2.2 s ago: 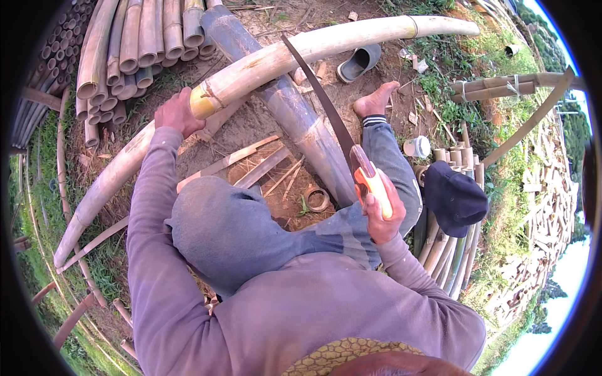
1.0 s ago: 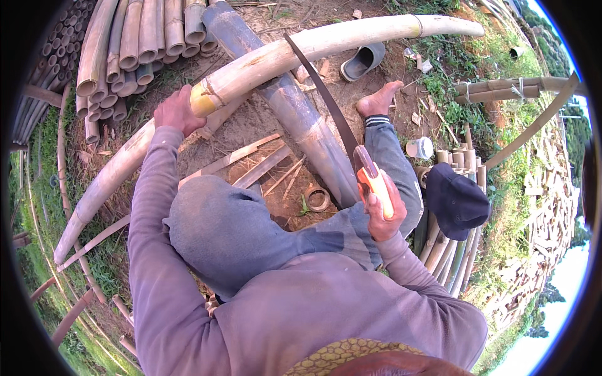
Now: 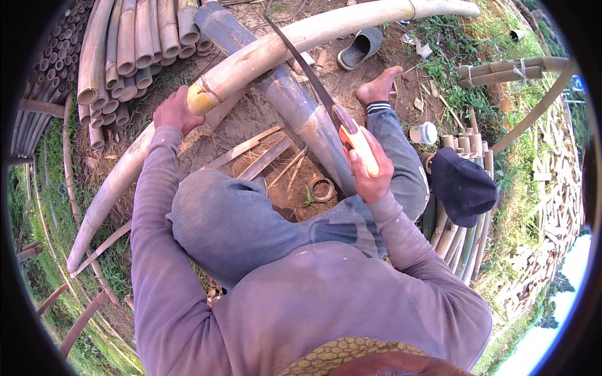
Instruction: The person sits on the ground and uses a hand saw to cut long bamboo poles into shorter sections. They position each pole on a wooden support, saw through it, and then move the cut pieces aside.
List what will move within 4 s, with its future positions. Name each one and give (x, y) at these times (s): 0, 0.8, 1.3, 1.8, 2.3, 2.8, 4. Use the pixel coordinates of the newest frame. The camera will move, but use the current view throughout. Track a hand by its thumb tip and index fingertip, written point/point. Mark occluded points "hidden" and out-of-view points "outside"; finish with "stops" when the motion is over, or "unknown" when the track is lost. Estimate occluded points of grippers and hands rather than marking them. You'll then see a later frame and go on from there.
hand saw with orange handle: (329, 103) (302, 45) (301, 51) (338, 89) (333, 96) (315, 73) (325, 85)
right hand: (349, 147)/(359, 125) (323, 67)/(338, 56) (337, 74)/(347, 69) (373, 125)/(379, 113) (359, 140)/(369, 129) (343, 118)/(352, 109) (355, 127)/(364, 116)

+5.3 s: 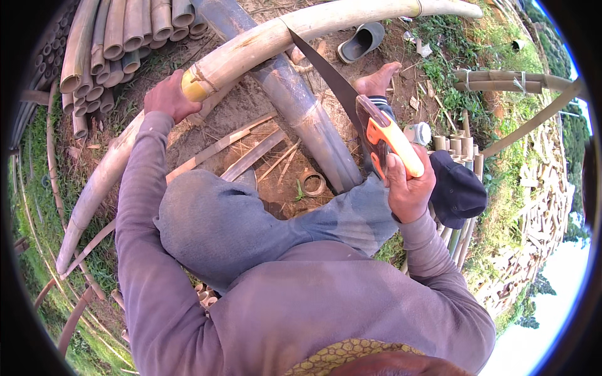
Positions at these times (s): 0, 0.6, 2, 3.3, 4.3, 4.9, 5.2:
hand saw with orange handle: (351, 100) (353, 125) (313, 25) (324, 63) (319, 29) (320, 32) (343, 118)
right hand: (380, 143)/(386, 133) (374, 164)/(382, 155) (302, 57)/(310, 58) (324, 101)/(330, 98) (307, 60)/(313, 61) (311, 64)/(315, 65) (350, 166)/(358, 155)

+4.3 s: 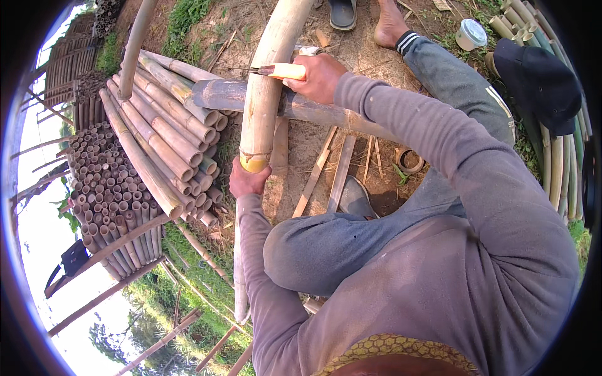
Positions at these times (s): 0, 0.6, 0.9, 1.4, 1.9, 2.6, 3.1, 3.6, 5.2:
hand saw with orange handle: (264, 70) (266, 72) (361, 110) (337, 94) (357, 61) (322, 61) stops
long bamboo pole with yellow patch: (250, 179) (248, 182) (250, 191) (250, 187) (263, 187) (279, 196) (258, 182) (295, 100) (167, 113)
left hand: (269, 168)/(244, 160) (269, 170)/(243, 162) (268, 174)/(243, 165) (268, 174)/(243, 166) (244, 203)/(223, 221) (244, 261)/(245, 242) (211, 269)/(208, 235) (362, 161)/(364, 120) (305, 216)/(302, 215)
right hand: (294, 87)/(301, 79) (299, 87)/(307, 80) (401, 144)/(401, 128) (369, 121)/(372, 108) (387, 118)/(386, 91) (310, 54)/(301, 26) unknown

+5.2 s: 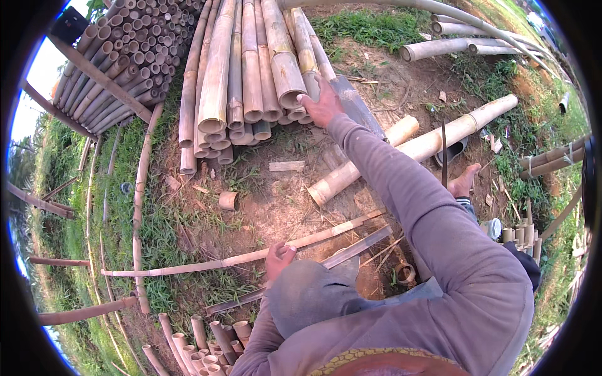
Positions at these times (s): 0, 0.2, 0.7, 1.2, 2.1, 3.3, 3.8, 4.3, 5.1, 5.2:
hand saw with orange handle: (444, 167) (444, 167) (439, 214) (450, 183) (439, 185) stops
long bamboo pole with yellow patch: (280, 52) (294, 41) stops
pale bamboo section: (456, 132) (456, 132) (456, 132) (474, 128) (427, 170) (512, 257) (526, 247) (537, 337) (526, 348) (526, 348)
dark navy hat: (525, 266) (525, 266) (525, 266) (525, 266) (525, 266) (525, 266) (525, 266) (525, 266) (503, 246) (506, 240)
left hand: (292, 247)/(282, 242) (295, 233)/(286, 228) (305, 221)/(300, 217) (396, 168)/(399, 134) (275, 271)/(280, 200) (453, 137)/(419, 77) (456, 108)/(421, 67) (538, 265)/(560, 238) (406, 179)/(416, 156) (406, 181)/(414, 156)
right hand: (299, 101)/(321, 81) (340, 149)/(342, 132) (430, 222)/(439, 217) (440, 201)/(438, 199) (436, 140)/(408, 142) (530, 292)/(522, 267) (547, 293)/(541, 271) (536, 345)/(534, 344) (522, 254)/(525, 256) (522, 253)/(525, 256)

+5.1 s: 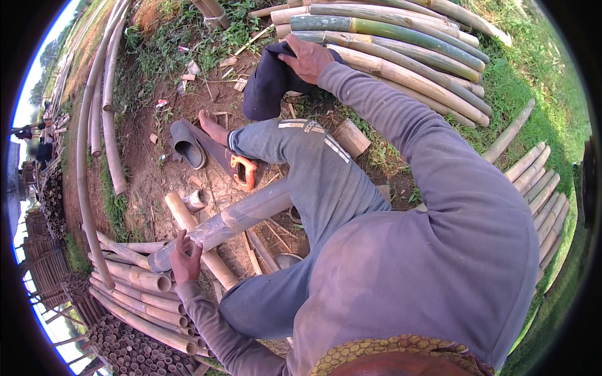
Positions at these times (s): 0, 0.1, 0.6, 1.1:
dark navy hat: (282, 77) (278, 70) (304, 85) (313, 80)
left hand: (199, 244)/(183, 229) (200, 248)/(183, 233) (207, 261)/(189, 246) (194, 269)/(176, 259)
right hand: (282, 57)/(290, 45) (283, 53)/(292, 42) (300, 86)/(304, 48) (255, 177)/(261, 161)

